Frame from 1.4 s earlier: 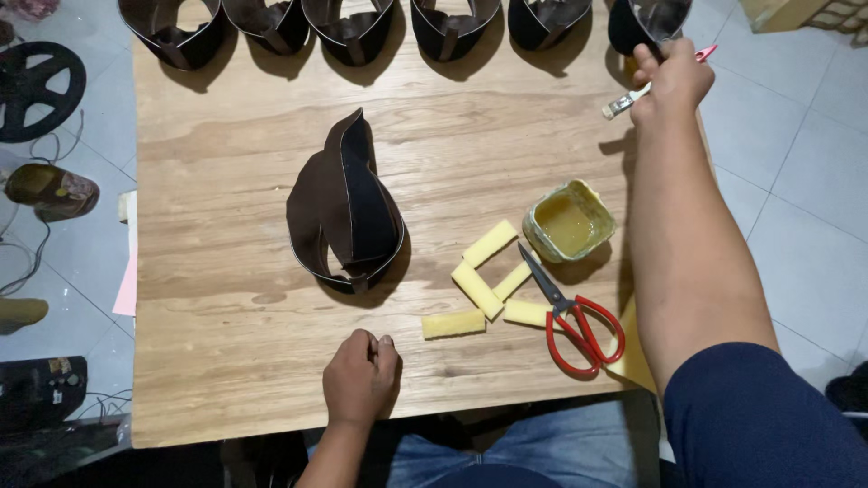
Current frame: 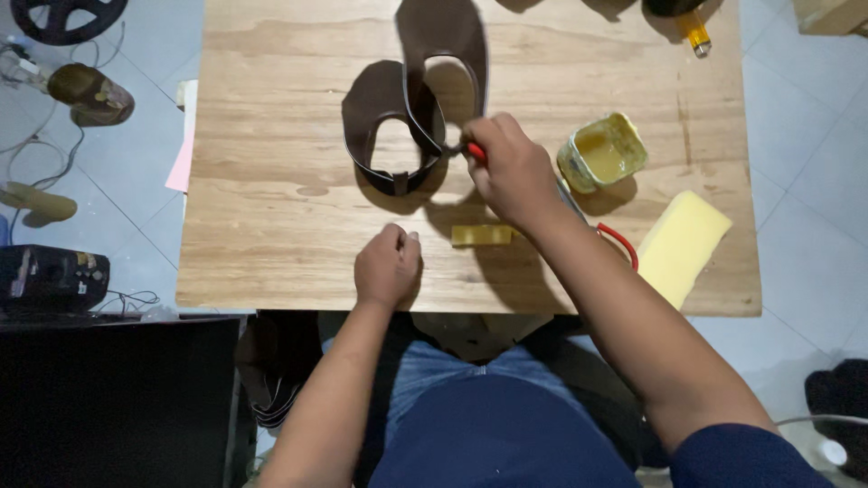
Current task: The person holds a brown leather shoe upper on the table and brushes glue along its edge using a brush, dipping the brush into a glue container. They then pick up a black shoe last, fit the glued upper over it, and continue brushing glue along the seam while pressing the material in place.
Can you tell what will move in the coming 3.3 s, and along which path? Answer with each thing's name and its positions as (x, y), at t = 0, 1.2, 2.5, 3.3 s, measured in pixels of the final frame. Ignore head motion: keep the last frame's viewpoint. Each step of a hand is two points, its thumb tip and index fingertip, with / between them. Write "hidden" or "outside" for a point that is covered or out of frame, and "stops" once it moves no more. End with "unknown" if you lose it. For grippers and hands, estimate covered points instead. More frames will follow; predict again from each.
brown leather shoe upper: (443, 65) (424, 309) (411, 283) (410, 284)
glue brush with red-tipped handle: (471, 149) (514, 257) (632, 146) (596, 229)
left hand: (415, 235)/(404, 243) (496, 287)/(478, 283) (449, 267)/(454, 246) (450, 273)/(461, 252)
right hand: (473, 156)/(468, 137) (496, 265)/(496, 268) (639, 145)/(642, 137) (617, 218)/(641, 207)

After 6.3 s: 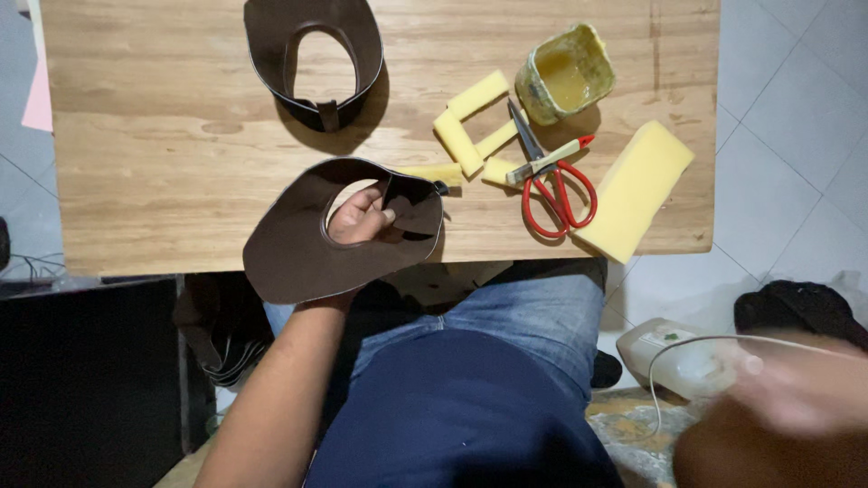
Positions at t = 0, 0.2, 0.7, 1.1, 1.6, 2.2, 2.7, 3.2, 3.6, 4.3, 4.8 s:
brown leather shoe upper: (345, 233) (346, 232) (368, 237) (351, 230) (357, 228) (358, 222) (357, 232) (362, 233) (365, 215) stops
glue brush with red-tipped handle: (549, 160) (549, 160) (564, 159) (590, 155) (639, 52) (627, 98) (463, 214) (462, 221) (582, 121) (559, 147) (469, 202)
left hand: (391, 211)/(397, 193) (390, 214)/(399, 193) (411, 215)/(410, 182) (400, 214)/(407, 191) (406, 212)/(416, 185) (404, 212)/(417, 190) (405, 219)/(417, 182) (408, 217)/(423, 186) (411, 221)/(431, 188) (408, 213)/(433, 176) (411, 215)/(426, 182)
right hand: (675, 440)/(688, 355) (546, 183)/(562, 177) (556, 154)/(576, 169) (588, 140)/(589, 155) (613, 56)/(638, 43) (611, 99)/(616, 86) (461, 220)/(458, 210) (460, 225)/(459, 211) (592, 118)/(576, 112) (561, 144)/(561, 131) (468, 203)/(465, 193)

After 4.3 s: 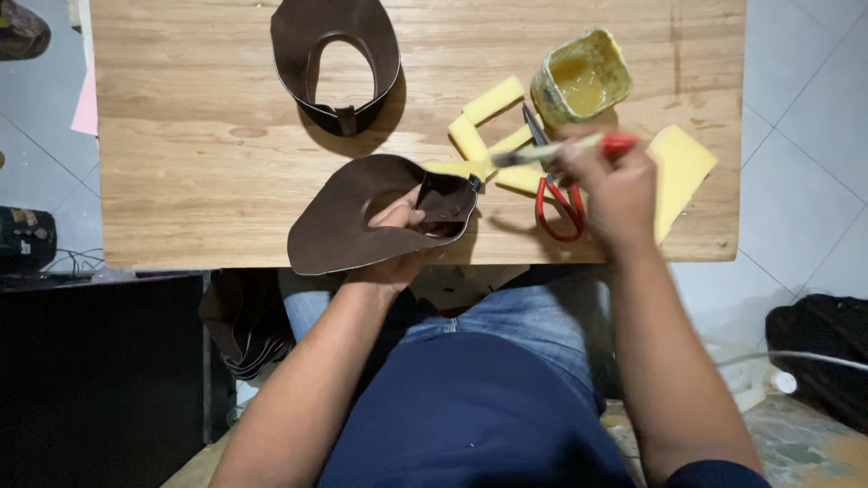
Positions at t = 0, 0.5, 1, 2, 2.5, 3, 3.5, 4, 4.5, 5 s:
brown leather shoe upper: (381, 214) (378, 220) (392, 229) (384, 223) (374, 212) (374, 214) (375, 220) (370, 226) (372, 225) (379, 214)
glue brush with red-tipped handle: (563, 150) (477, 202) (485, 198) (466, 212) (465, 221) (477, 232) (471, 238) (462, 248) (470, 255) (475, 219)
left hand: (419, 215)/(444, 179) (422, 217)/(438, 185) (435, 229)/(439, 188) (426, 218)/(440, 188) (409, 211)/(416, 214) (413, 214)/(422, 218) (412, 218)/(422, 224) (406, 218)/(415, 220) (406, 220)/(418, 216) (417, 206)/(422, 209)
right hand: (569, 148)/(569, 135) (477, 206)/(475, 195) (480, 189)/(480, 189) (472, 225)/(467, 209) (472, 237)/(466, 219) (479, 247)/(475, 231) (474, 249)/(472, 235) (473, 262)/(469, 246) (472, 264)/(476, 254) (471, 218)/(469, 206)

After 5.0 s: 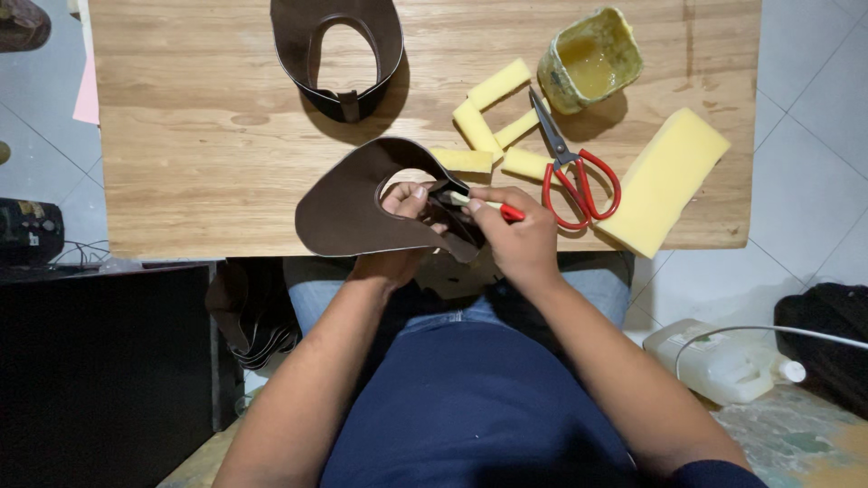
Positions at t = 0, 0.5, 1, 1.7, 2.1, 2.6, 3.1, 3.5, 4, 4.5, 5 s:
brown leather shoe upper: (384, 201) (385, 219) (397, 241) (376, 210) (377, 204) (376, 206) (395, 245) (391, 245) (384, 246) (385, 250) (379, 245)
glue brush with red-tipped handle: (481, 205) (484, 205) (486, 195) (655, 31) (497, 163) (457, 179) (476, 195) (471, 203) (471, 205) (467, 215) (474, 201)
left hand: (422, 193)/(427, 195) (432, 215)/(436, 195) (445, 219)/(449, 203) (422, 204)/(432, 179) (425, 201)/(434, 171) (426, 204)/(441, 176) (430, 212)/(416, 181) (419, 203)/(420, 198) (411, 200)/(415, 201) (414, 210)/(412, 206) (421, 209)/(415, 195)
right hand: (478, 204)/(475, 192) (484, 194)/(476, 193) (493, 180)/(484, 187) (645, 26)/(657, 20) (500, 161)/(503, 155) (461, 190)/(460, 178) (487, 202)/(482, 192) (476, 211)/(473, 203) (476, 209)/(473, 200) (470, 218)/(468, 213) (475, 200)/(475, 193)

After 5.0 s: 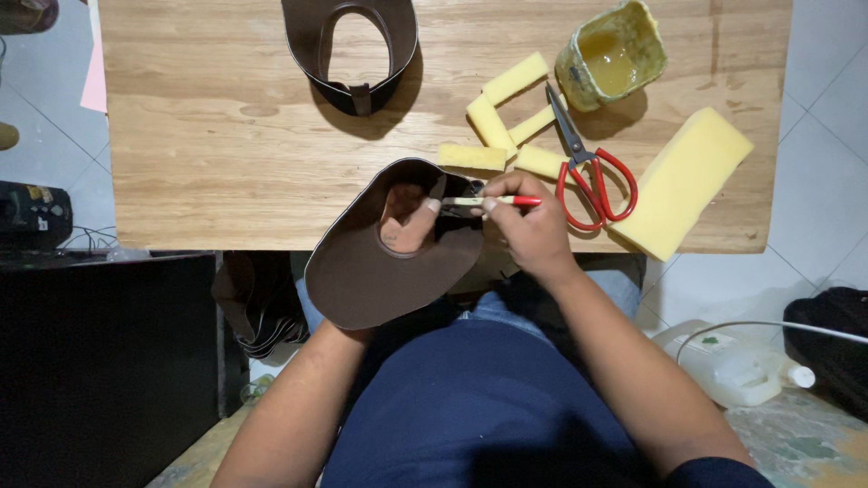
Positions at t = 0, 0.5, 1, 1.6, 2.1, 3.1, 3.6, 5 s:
brown leather shoe upper: (391, 245) (376, 237) (383, 237) (398, 243) (398, 243) (358, 180) (364, 168) (377, 185)
glue brush with red-tipped handle: (488, 202) (476, 212) (492, 202) (481, 259) (477, 246) (670, 81) (444, 207) (467, 242)
left hand: (434, 210)/(428, 195) (413, 202)/(413, 197) (415, 204)/(417, 203) (443, 239)/(430, 206) (434, 240)/(431, 196) (397, 196)/(413, 188) (409, 199)/(425, 186) (410, 201)/(412, 206)
right hand: (489, 202)/(489, 194) (483, 218)/(482, 211) (493, 203)/(494, 198) (496, 287)/(477, 276) (477, 259)/(469, 241) (658, 87)/(657, 81) (462, 244)/(449, 226) (469, 254)/(459, 245)

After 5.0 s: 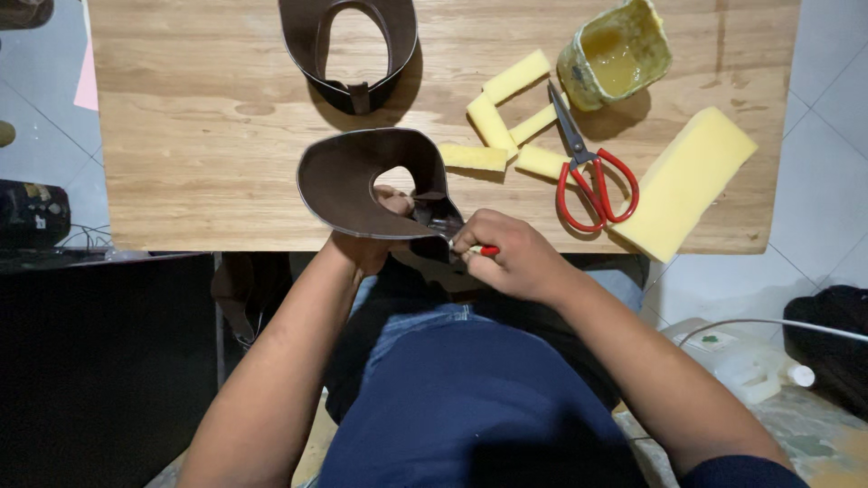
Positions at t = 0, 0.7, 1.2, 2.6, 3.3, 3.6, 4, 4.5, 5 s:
brown leather shoe upper: (377, 187) (373, 186) (368, 166) (355, 172) (347, 171) (354, 223) (358, 232) (360, 222) (362, 169)
glue brush with red-tipped handle: (469, 247) (459, 225) (465, 226) (469, 198) (459, 172) (462, 192) (461, 210) (485, 223) (459, 211)
left hand: (411, 204)/(412, 208) (405, 183)/(409, 188) (405, 176)/(402, 180) (404, 175)/(402, 194) (392, 180)/(401, 187) (400, 194)/(403, 178) (396, 202)/(404, 176) (406, 208)/(404, 191) (404, 207)/(414, 189)
right hand: (471, 259)/(461, 250) (459, 242)/(460, 233) (462, 238)/(460, 227) (468, 201)/(475, 195) (456, 176)/(456, 171) (457, 196)/(458, 190) (460, 212)/(456, 212) (484, 221)/(484, 217) (457, 211)/(455, 208)

